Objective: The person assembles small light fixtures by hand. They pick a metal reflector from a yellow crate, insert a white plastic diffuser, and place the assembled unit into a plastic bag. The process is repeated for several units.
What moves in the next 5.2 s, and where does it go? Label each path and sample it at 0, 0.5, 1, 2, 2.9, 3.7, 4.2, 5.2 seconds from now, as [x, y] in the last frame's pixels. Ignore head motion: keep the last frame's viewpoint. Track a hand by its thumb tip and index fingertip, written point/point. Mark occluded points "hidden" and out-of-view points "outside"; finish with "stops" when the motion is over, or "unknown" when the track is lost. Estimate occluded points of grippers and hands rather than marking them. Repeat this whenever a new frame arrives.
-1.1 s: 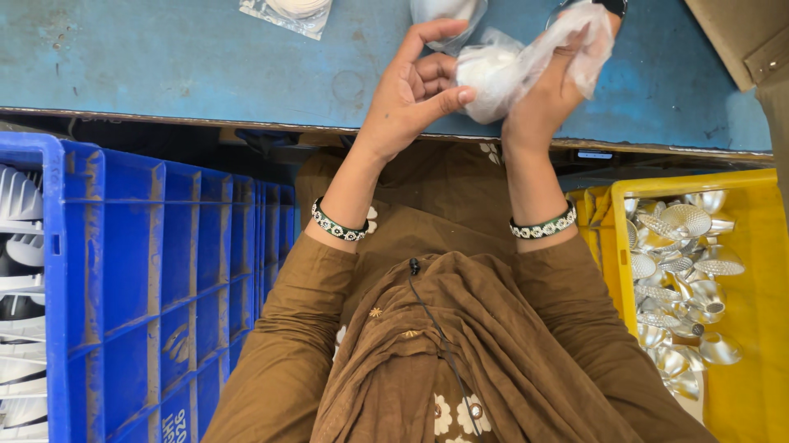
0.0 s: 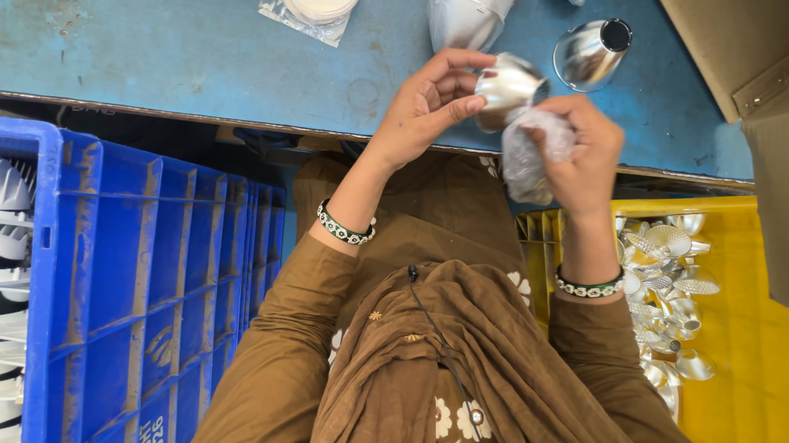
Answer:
shiny metal reflector cone: [509, 89] [592, 49] [606, 46] stops
crumpled clear plastic bag: [533, 154] [606, 101] hidden hidden [535, 262] [492, 164] [498, 159] [512, 166]
dimpled metal reflector cone: [469, 18] [469, 18] [469, 18] [469, 18] [469, 18] [483, 62] [483, 80] [518, 75]
clear plastic wrapper bag: [467, 25] [467, 25] [467, 25] [467, 25] [467, 25] [482, 58] [486, 77] [484, 69]
left hand: [479, 105]/[489, 63] [476, 101]/[482, 56] [467, 107]/[477, 70] [466, 100]/[474, 68] [453, 79]/[457, 52] [474, 88]/[460, 75] [463, 105]/[475, 66] [432, 53]/[437, 62]
right hand: [526, 122]/[539, 120] [620, 64]/[634, 42] outside/[560, 421] outside/[539, 432] [536, 261]/[526, 249] [474, 109]/[514, 68] [501, 92]/[505, 68] [578, 74]/[574, 70]

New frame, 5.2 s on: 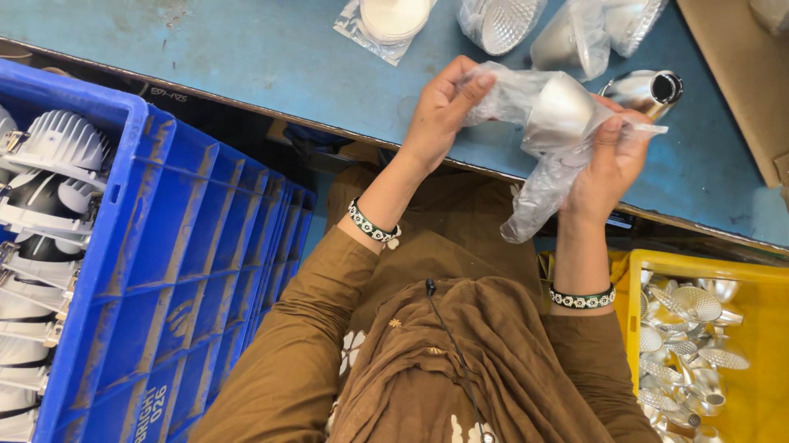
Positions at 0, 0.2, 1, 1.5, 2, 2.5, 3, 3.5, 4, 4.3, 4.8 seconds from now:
crumpled clear plastic bag: [542, 194] [548, 196] [523, 191] [546, 181] [541, 184] [536, 174] [528, 177] [536, 192] [538, 200] [533, 195] [531, 192]
dimpled metal reflector cone: [561, 111] [566, 111] [524, 111] [583, 113] [581, 105] [551, 104] [548, 103] [548, 137] [544, 125] [546, 114] [552, 122]
clear plastic wrapper bag: [530, 101] [522, 97] [508, 105] [543, 106] [546, 103] [543, 104] [549, 103] [554, 132] [557, 123] [557, 117] [569, 124]
left hand: [484, 80]/[487, 89] [460, 68]/[463, 78] [519, 137]/[522, 75] [512, 111]/[505, 92] [487, 90]/[485, 88] [474, 90]/[482, 78] [485, 98]/[485, 76] [515, 159]/[535, 126] [530, 154]/[521, 118] [505, 115]/[508, 113] [520, 154]/[524, 132]
right hand: [618, 118]/[614, 115] [623, 112]/[620, 107] [560, 100]/[559, 111] [619, 99]/[614, 85] [635, 114]/[625, 105] [645, 131]/[634, 103] [589, 119]/[611, 110] [603, 126]/[619, 101] [599, 125]/[599, 104] [572, 121]/[596, 105] [593, 116]/[616, 104]

